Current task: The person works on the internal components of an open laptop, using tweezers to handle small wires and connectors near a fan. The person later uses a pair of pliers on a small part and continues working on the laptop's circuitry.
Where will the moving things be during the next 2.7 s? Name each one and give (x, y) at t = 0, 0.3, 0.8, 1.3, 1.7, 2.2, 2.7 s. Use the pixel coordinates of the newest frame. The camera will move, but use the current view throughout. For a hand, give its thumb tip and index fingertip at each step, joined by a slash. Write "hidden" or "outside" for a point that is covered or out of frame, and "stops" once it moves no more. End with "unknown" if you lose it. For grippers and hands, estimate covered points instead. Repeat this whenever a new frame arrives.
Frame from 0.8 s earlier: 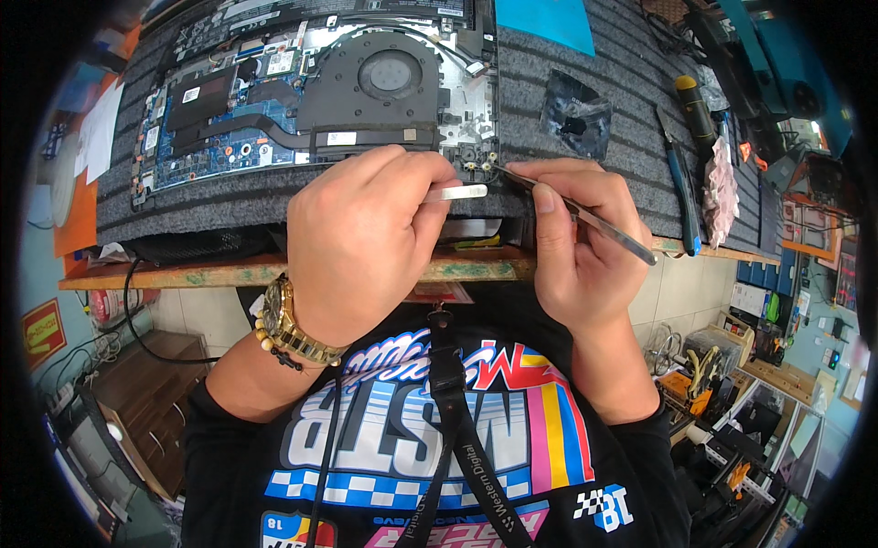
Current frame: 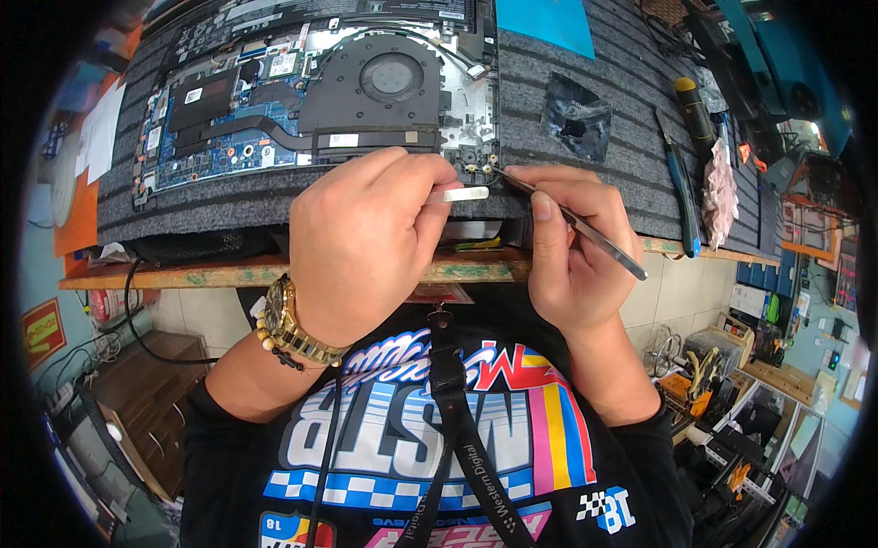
dark metal tweezers: (578, 223) (587, 211) (566, 229) (580, 214) (587, 200) (590, 194) (590, 183)
right hand: (535, 191)/(537, 188) (544, 183)/(544, 181) (526, 200)/(530, 195) (537, 187)/(538, 184) (542, 172)/(534, 172) (543, 172)/(537, 170) (550, 164)/(534, 156)

